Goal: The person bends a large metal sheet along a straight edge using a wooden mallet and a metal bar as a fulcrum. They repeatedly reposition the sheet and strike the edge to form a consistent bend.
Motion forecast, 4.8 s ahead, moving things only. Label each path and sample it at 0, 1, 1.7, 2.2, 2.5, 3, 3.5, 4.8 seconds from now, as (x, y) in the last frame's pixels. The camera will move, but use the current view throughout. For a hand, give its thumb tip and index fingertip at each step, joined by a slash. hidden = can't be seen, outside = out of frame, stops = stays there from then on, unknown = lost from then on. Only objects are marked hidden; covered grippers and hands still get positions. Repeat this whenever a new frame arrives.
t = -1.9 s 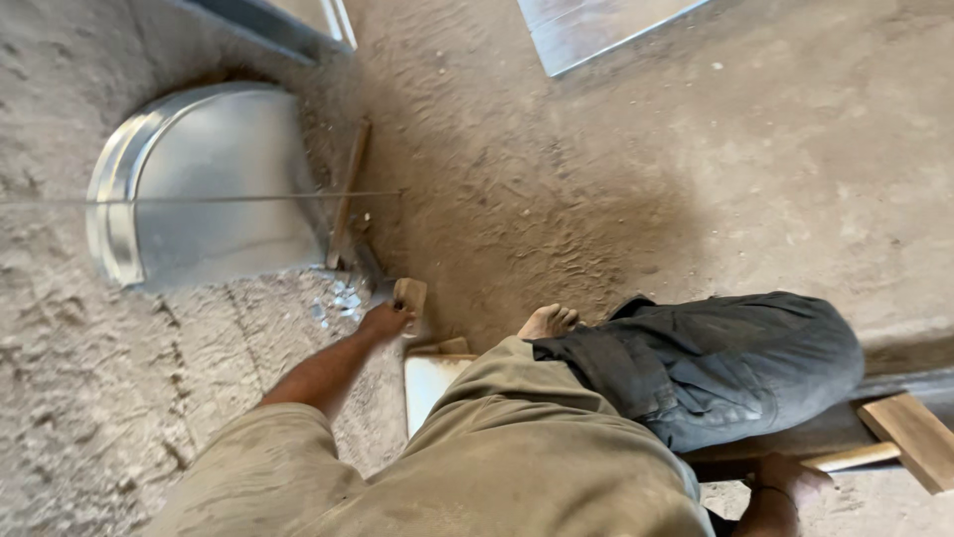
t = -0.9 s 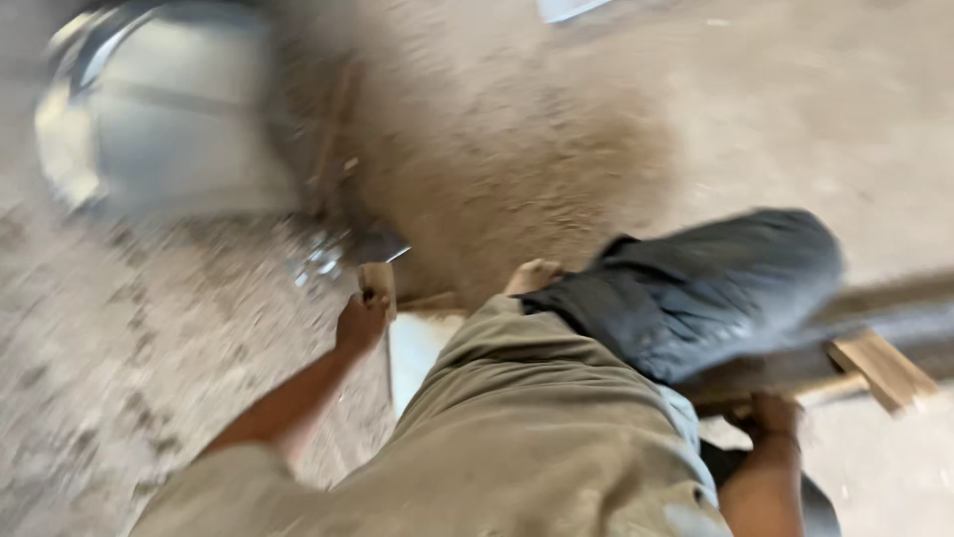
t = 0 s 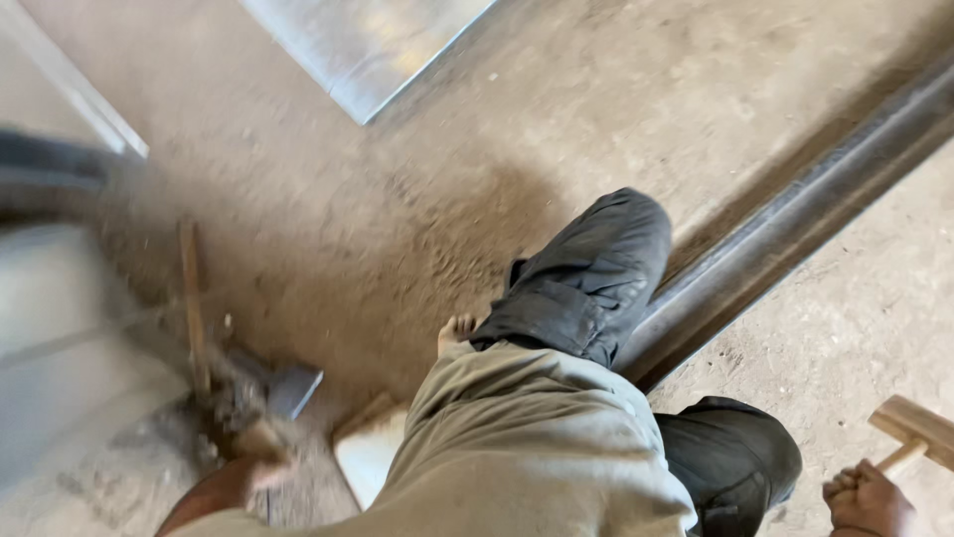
wooden mallet: (917, 434) (930, 200) (916, 190) stops
large galvanized metal sheet: (370, 37) outside outside outside outside (719, 21) (872, 96) (731, 161)
left hand: (297, 449)/(280, 468) outside (673, 53)/(657, 52) (720, 38)/(702, 40) (702, 56)/(686, 64) (750, 57)/(737, 68) (871, 168)/(850, 169) (633, 308)/(631, 304)
right hand: (869, 452)/(855, 451) (882, 177)/(912, 208) (886, 178)/(899, 207) (878, 176)/(910, 201) (875, 163)/(907, 192) (901, 140)/(902, 180) (921, 137)/(929, 184) (788, 206)/(795, 165)

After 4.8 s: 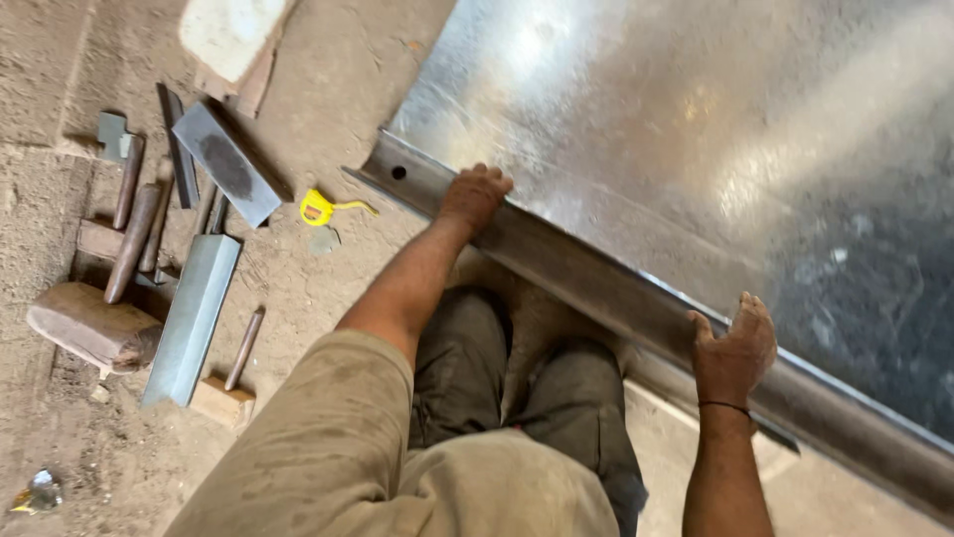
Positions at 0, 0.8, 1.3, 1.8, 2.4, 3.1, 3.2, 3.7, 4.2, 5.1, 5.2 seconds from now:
large galvanized metal sheet: (701, 142) outside outside (732, 85) (717, 172) (718, 165) (702, 176) (700, 206) (668, 193) (669, 178) (675, 180)
left hand: (502, 191)/(508, 190) (449, 66)/(446, 63) outside unknown
right hand: (691, 309)/(747, 290) (473, 65)/(528, 24) (483, 74)/(534, 35) (487, 92)/(536, 55) (697, 297)/(715, 285) (712, 306)/(711, 288) (707, 298)/(705, 287) (694, 308)/(702, 304) (688, 307)/(697, 302) (673, 299)/(686, 297) (673, 298)/(686, 296)

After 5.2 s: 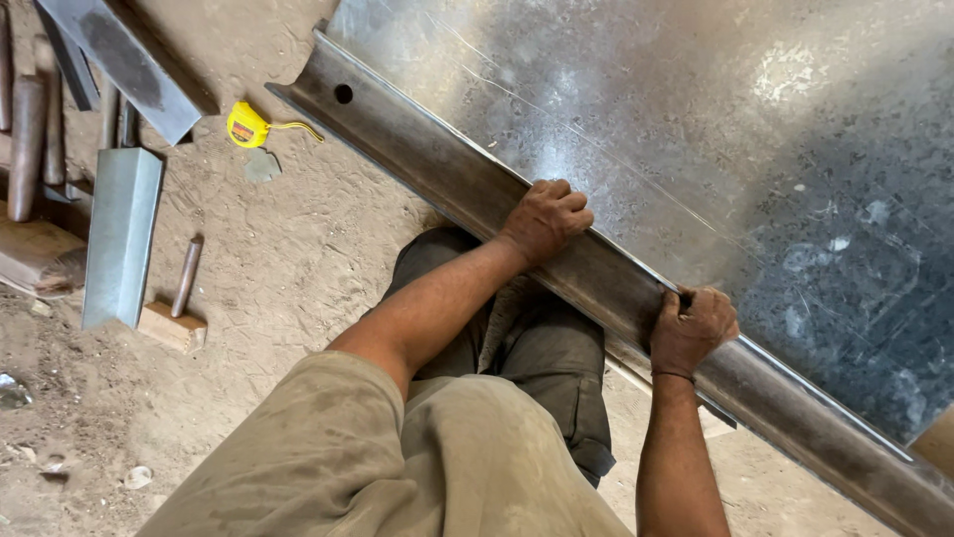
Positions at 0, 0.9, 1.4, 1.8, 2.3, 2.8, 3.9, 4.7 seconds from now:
wooden mallet: (713, 425) (730, 466) (814, 266) (616, 92) (583, 108) (604, 113) outside outside
large galvanized metal sheet: (701, 149) (751, 143) (699, 95) (716, 39) outside (664, 10) (644, 42) (639, 35)
left hand: (580, 219)/(576, 222) (589, 222)/(585, 226) (564, 205)/(559, 209) (561, 208)/(558, 210) (562, 209)/(555, 209) (567, 210)/(560, 216) (559, 208)/(559, 209) (546, 222)/(558, 209)
right hand: (666, 285)/(681, 287) (708, 431)/(684, 413) (712, 291)/(720, 297) (600, 134)/(622, 141) (573, 141)/(605, 143) (598, 160)/(625, 163) (441, 99)/(451, 102) (405, 60)/(418, 73)

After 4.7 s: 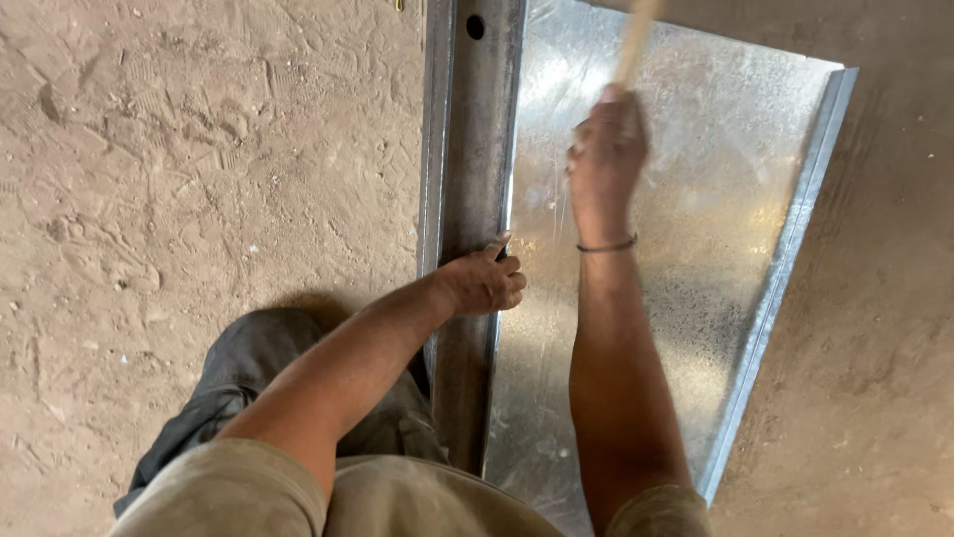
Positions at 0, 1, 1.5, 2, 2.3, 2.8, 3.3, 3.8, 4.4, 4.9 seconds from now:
wooden mallet: (637, 37) (693, 51) (684, 226) (635, 151) (638, 117) (877, 338) (637, 13) (833, 136) (752, 68) (693, 18)
left hand: (480, 287)/(496, 289) (490, 292)/(505, 292) stops
right hand: (595, 112)/(575, 122) (606, 208)/(581, 219) (632, 279)/(591, 294) (588, 290)/(568, 308) (600, 247)/(576, 266) (636, 230)/(605, 237) (620, 159)/(595, 186) (690, 155)/(639, 160) (656, 116)/(620, 136) (627, 159)/(603, 175)

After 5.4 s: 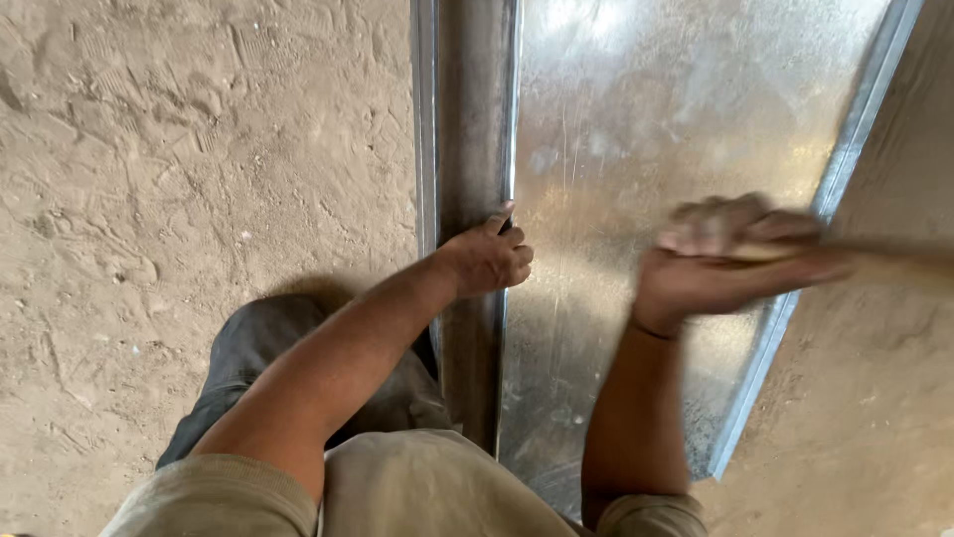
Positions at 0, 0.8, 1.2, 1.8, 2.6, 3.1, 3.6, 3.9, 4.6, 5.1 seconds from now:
wooden mallet: (887, 263) (565, 121) (590, 3) (866, 228) (793, 41) outside outside (602, 54) (648, 5) outside
large galvanized metal sheet: (663, 201) (671, 232) (676, 233) (672, 216) (679, 226) (680, 224) (680, 233) stops
right hand: (617, 199)/(589, 202) (575, 244)/(561, 267) (682, 162)/(640, 175) (679, 195)/(632, 205) (713, 99)/(665, 111) (654, 88)/(626, 101) (659, 158)/(629, 158) (582, 171)/(566, 197) (608, 138)/(614, 123) (598, 92)/(582, 95)

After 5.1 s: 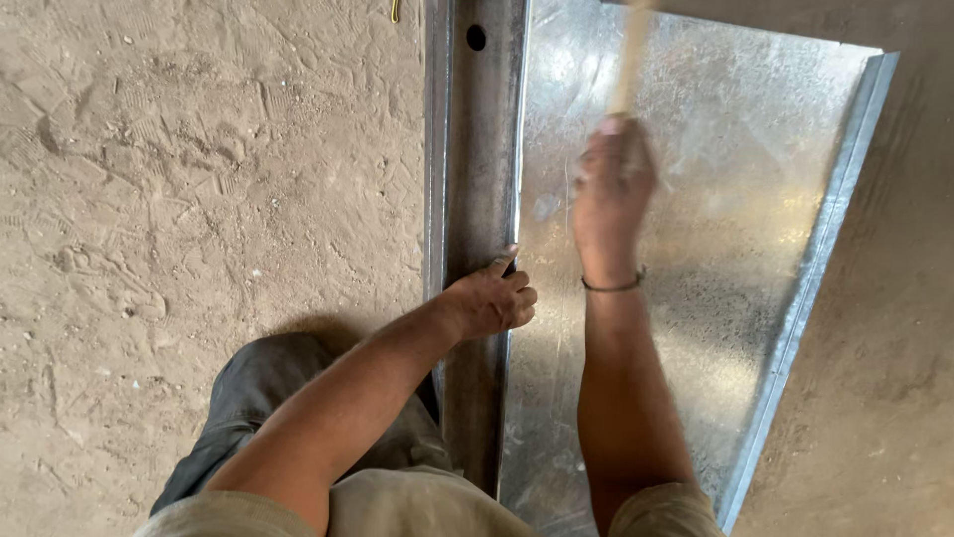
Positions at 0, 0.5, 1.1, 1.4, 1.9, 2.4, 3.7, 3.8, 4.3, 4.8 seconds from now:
wooden mallet: (634, 48) (869, 204) (863, 176) (687, 31) (768, 144) (737, 71) (612, 264) (606, 327) (594, 415) (563, 423)
large galvanized metal sheet: (671, 283) (667, 281) (681, 276) (673, 275) (667, 279) (668, 286) (683, 279) (673, 282) (656, 315) (617, 313)
left hand: (494, 305)/(512, 306) (499, 304)/(509, 306) (494, 304)/(503, 308) (497, 300)/(508, 303) (497, 308)/(518, 306) (485, 308)/(529, 307) (507, 309)/(515, 306) (499, 306)/(510, 306) (508, 358)/(509, 309) (470, 370)/(466, 326)
right hand: (594, 147)/(580, 150) (661, 235)/(617, 223) (664, 236)/(642, 250) (625, 138)/(601, 140) (633, 225)/(608, 233) (630, 232)/(601, 246) (551, 345)/(546, 363) (535, 397)/(521, 410) (515, 450)/(504, 459) (506, 431)/(508, 437)

